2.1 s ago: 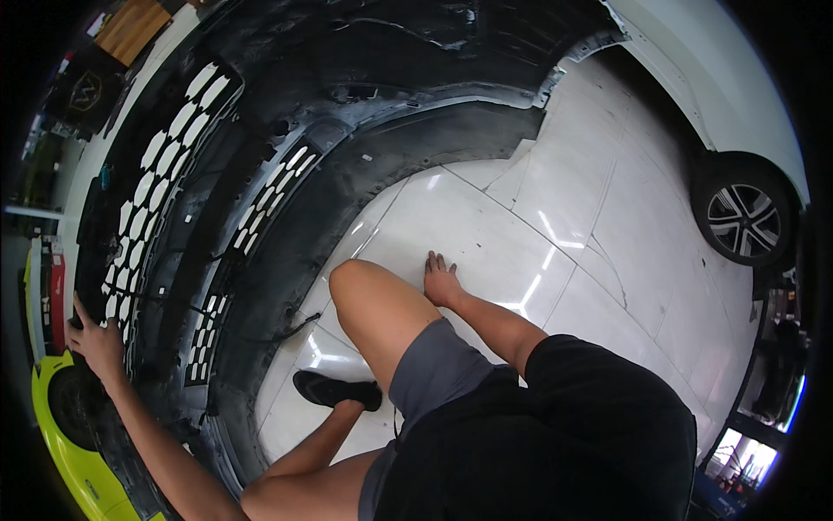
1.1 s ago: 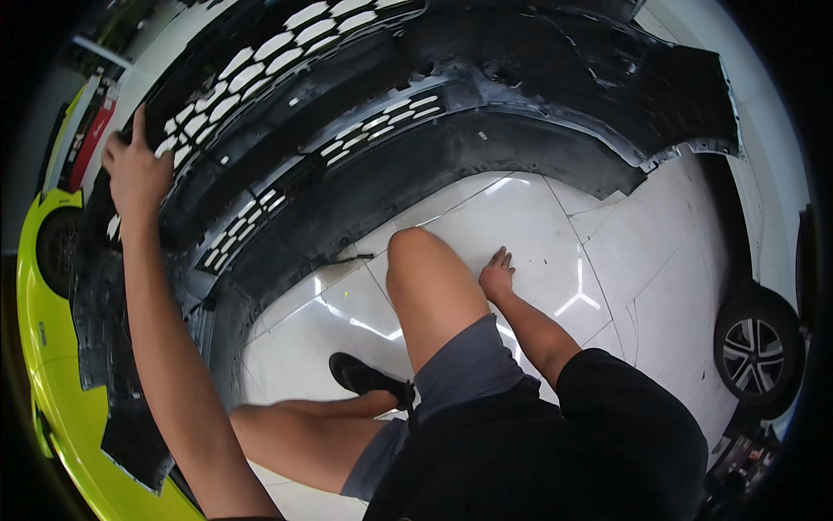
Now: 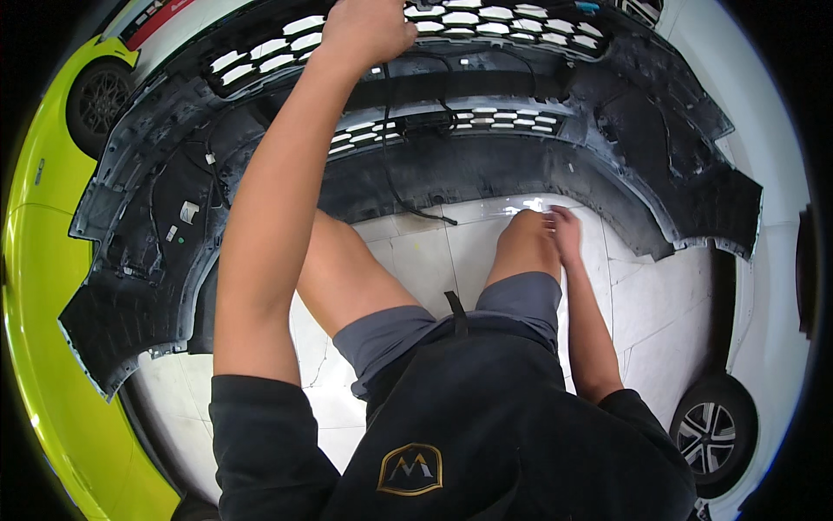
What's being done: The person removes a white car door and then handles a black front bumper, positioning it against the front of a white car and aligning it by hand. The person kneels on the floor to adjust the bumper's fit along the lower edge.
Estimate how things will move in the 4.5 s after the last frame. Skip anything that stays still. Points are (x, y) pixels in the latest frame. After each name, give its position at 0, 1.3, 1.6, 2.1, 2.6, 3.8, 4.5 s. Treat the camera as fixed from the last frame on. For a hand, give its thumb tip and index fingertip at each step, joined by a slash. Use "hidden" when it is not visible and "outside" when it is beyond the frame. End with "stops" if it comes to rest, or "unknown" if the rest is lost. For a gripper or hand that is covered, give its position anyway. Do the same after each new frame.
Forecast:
black front bumper with grille: (410, 94) (313, 100) (289, 111) (357, 103) (345, 126) (338, 117) (306, 135)
left hand: (397, 16)/outside (216, 57)/(195, 37) (184, 81)/(165, 50) (258, 295)/(267, 291) (264, 288)/(272, 270) (261, 265)/(269, 268) (235, 345)/(240, 334)
right hand: (551, 218)/(548, 210) (396, 214)/(396, 215) (461, 238)/(455, 236) outside outside outside outside

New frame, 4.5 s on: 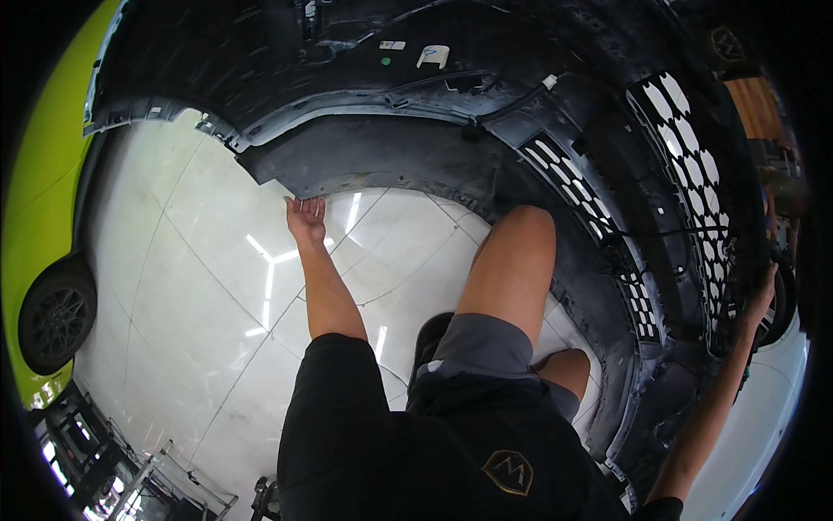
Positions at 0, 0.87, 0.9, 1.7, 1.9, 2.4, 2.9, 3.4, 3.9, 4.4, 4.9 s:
left hand: (287, 196)/(300, 189) (293, 191)/(309, 193) (294, 191)/(310, 193) (296, 183)/(305, 186) (300, 181)/(306, 188) (324, 191)/(328, 195) (414, 244)/(394, 226) (418, 262)/(376, 218) (416, 261)/(376, 217) (405, 256)/(371, 216) (398, 248)/(368, 214)
right hand: (772, 266)/(765, 256) (772, 268)/(766, 254) (772, 267)/(766, 253) (764, 271)/(769, 259) (764, 268)/(768, 256) (757, 271)/(769, 255) (759, 268)/(767, 253) (760, 272)/(770, 258) (769, 271)/(765, 254) (768, 252)/(756, 244) (763, 252)/(754, 238)

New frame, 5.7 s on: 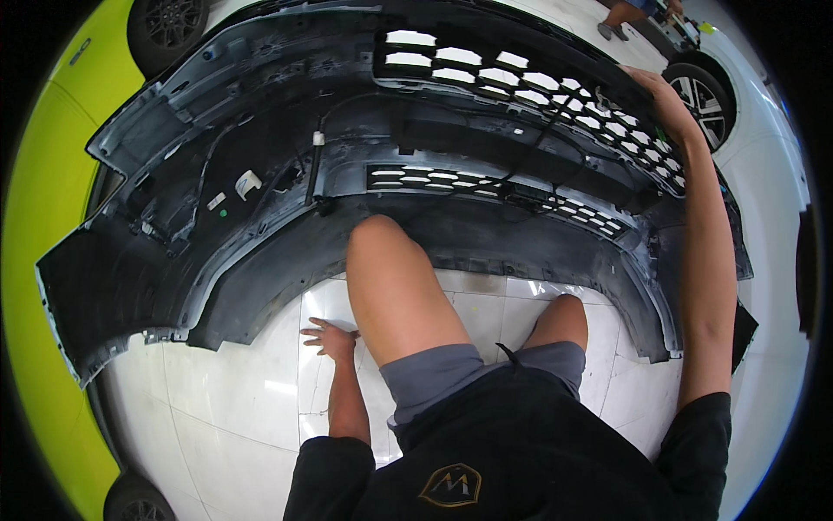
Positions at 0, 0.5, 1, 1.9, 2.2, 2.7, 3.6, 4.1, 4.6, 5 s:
black front bumper with grille: (523, 156) (519, 157) (515, 160) (513, 159) (513, 160) (518, 157) (521, 159) (529, 161) (524, 163) (537, 166)
right hand: (630, 74)/(617, 69) (631, 70)/(616, 66) (634, 88)/(616, 71) (630, 78)/(610, 74) (628, 82)/(610, 73) (632, 84)/(612, 69) (630, 72)/(613, 68) (632, 75)/(617, 69) (640, 84)/(623, 71) (653, 86)/(645, 77)

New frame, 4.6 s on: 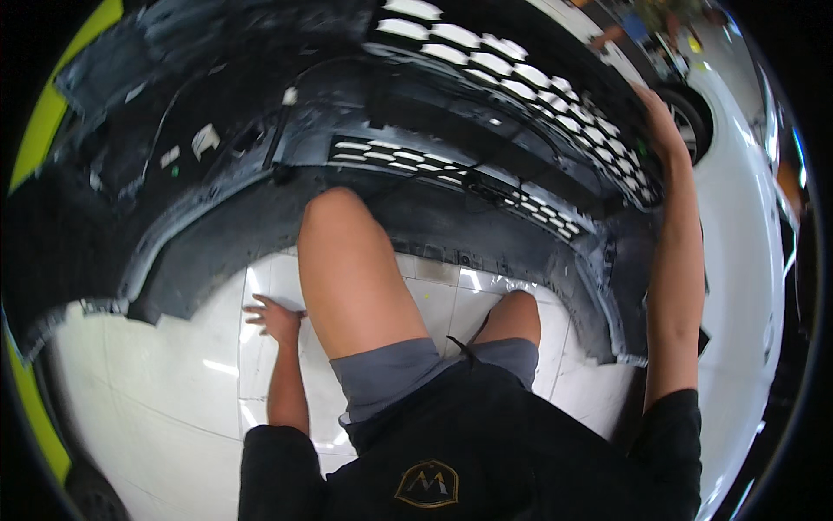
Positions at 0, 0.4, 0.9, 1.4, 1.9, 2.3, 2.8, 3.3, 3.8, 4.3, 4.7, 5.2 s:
black front bumper with grille: (492, 150) (501, 156) (495, 145) (536, 159) (566, 170) (622, 199) (589, 184) (561, 173) (552, 165) (536, 156) (507, 142) (495, 135)
left hand: (298, 311)/(251, 297) (306, 316)/(252, 301) (301, 316)/(248, 299) (262, 301)/(246, 290) (264, 273)/(263, 274) (643, 99)/(642, 63) (601, 83)/(589, 56) (588, 48)/(563, 27) (582, 37)/(556, 15) (571, 25)/(546, 7) (529, 11)/outside outside
right hand: (625, 91)/(609, 76) (637, 95)/(630, 85) (621, 82)/(604, 74) (589, 56)/(574, 50) (606, 69)/(591, 68) (639, 170)/(632, 161) (517, 315)/(532, 310) (513, 309)/(532, 304) stops

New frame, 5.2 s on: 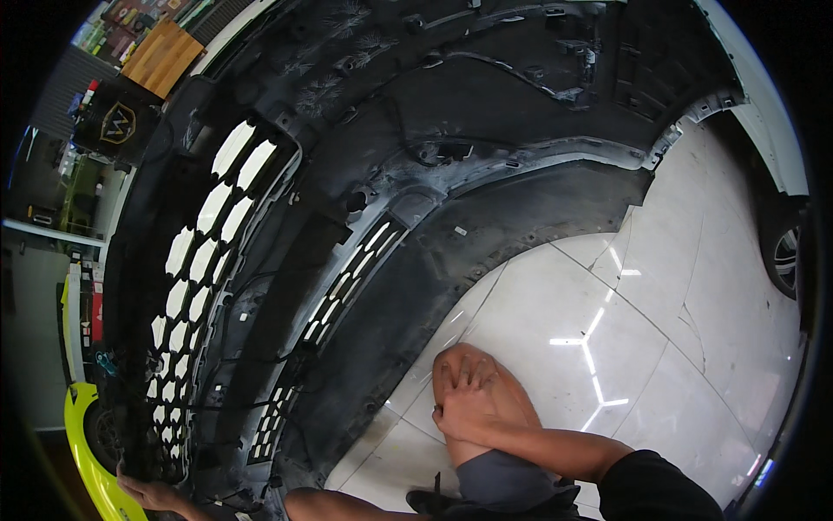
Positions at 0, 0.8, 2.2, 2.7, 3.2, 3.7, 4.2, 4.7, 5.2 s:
black front bumper with grille: (245, 349) (244, 349) (246, 350) (247, 347) (246, 346) (247, 344) (255, 341) (261, 342) (264, 333)
right hand: (440, 408)/(451, 364) (427, 366)/(434, 322) (502, 306)/(511, 279) unknown

